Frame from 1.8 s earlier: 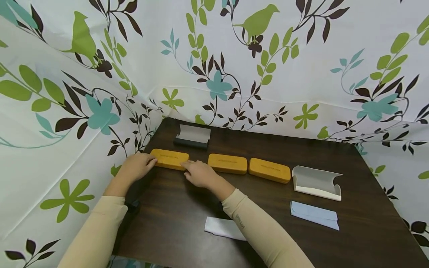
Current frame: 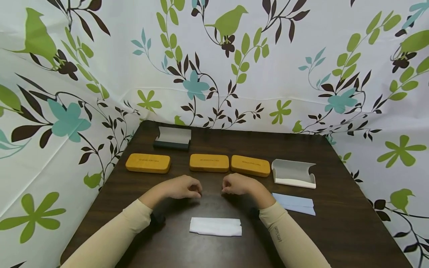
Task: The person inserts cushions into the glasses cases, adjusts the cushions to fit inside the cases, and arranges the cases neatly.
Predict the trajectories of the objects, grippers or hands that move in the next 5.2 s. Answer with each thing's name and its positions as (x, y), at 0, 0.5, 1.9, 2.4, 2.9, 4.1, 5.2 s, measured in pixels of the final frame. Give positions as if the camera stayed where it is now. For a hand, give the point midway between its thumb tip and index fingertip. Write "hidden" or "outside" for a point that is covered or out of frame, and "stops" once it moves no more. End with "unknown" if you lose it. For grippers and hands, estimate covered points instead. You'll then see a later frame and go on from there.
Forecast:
folded white cloth: (216, 227) (216, 227) (212, 224) (212, 226) (211, 228) (209, 222) (205, 222)
left hand: (198, 198) (199, 216) (192, 224) (193, 227) (188, 224) (188, 226) (183, 229)
right hand: (221, 194) (228, 220) (233, 230) (231, 234) (232, 225) (226, 228) (226, 230)

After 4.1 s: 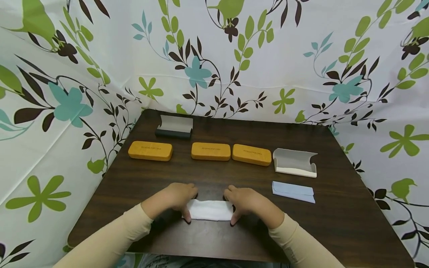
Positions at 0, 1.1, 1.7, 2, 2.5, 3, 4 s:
folded white cloth: (210, 210) (206, 210) (205, 195) (202, 184) (196, 166) (190, 154) (180, 138)
left hand: (190, 213) (185, 215) (186, 203) (183, 191) (177, 169) (172, 154) (164, 133)
right hand: (227, 215) (227, 217) (225, 201) (220, 189) (214, 171) (206, 159) (193, 144)

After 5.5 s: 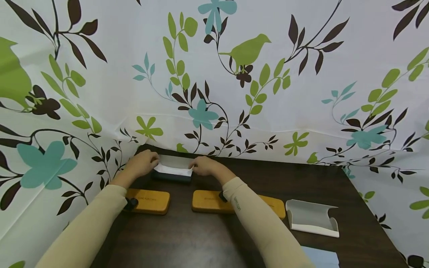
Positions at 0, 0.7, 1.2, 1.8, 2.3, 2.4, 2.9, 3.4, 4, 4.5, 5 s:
black glasses case: (173, 172) (173, 172) (174, 171) (172, 175) (180, 184) stops
left hand: (155, 164) (160, 176) (162, 167) (154, 178) (167, 185) (171, 186) (201, 192) (220, 199) (243, 212) (265, 226) (281, 231)
right hand: (187, 170) (188, 176) (184, 162) (182, 181) (199, 184) (205, 185) (241, 192) (263, 199) (281, 207) (299, 222) (321, 242)

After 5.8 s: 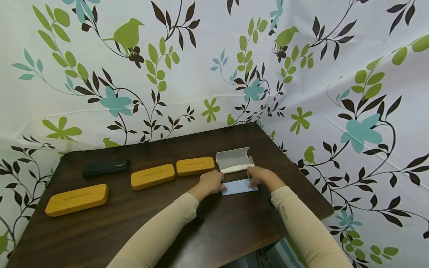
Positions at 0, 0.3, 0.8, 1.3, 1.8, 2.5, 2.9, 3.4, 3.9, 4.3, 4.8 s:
folded light blue cloth: (239, 187) (239, 187) (237, 183) (229, 182) (226, 180) (226, 177) (228, 172) (230, 165) (232, 157) stops
left hand: (223, 189) (222, 191) (221, 188) (216, 185) (212, 183) (213, 180) (215, 176) (218, 170) (218, 158) (217, 155) (217, 159)
right hand: (249, 184) (250, 186) (249, 182) (240, 180) (236, 177) (236, 174) (237, 171) (239, 164) (243, 155) (246, 151) (245, 156)

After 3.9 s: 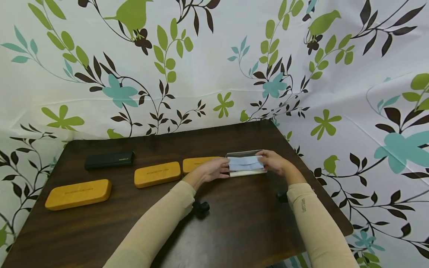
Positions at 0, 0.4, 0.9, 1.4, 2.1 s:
folded light blue cloth: (246, 164) (247, 163) (245, 163) (235, 165) (253, 164)
left hand: (229, 161) (228, 157) (228, 162) (219, 163) (218, 167)
right hand: (256, 158) (260, 154) (258, 159) (242, 163) (233, 170)

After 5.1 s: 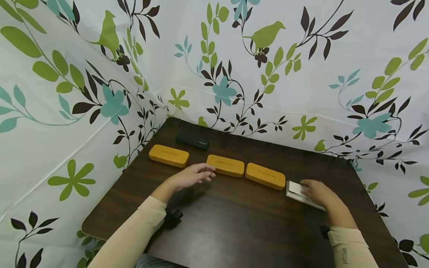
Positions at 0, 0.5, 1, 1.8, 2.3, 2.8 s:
white glasses case: (303, 194) (309, 192) (310, 192) (310, 191) (311, 191) hidden
left hand: (211, 174) (214, 176) (210, 177) (205, 178) stops
right hand: (301, 191) (304, 182) (301, 188) (296, 187) (294, 186) unknown

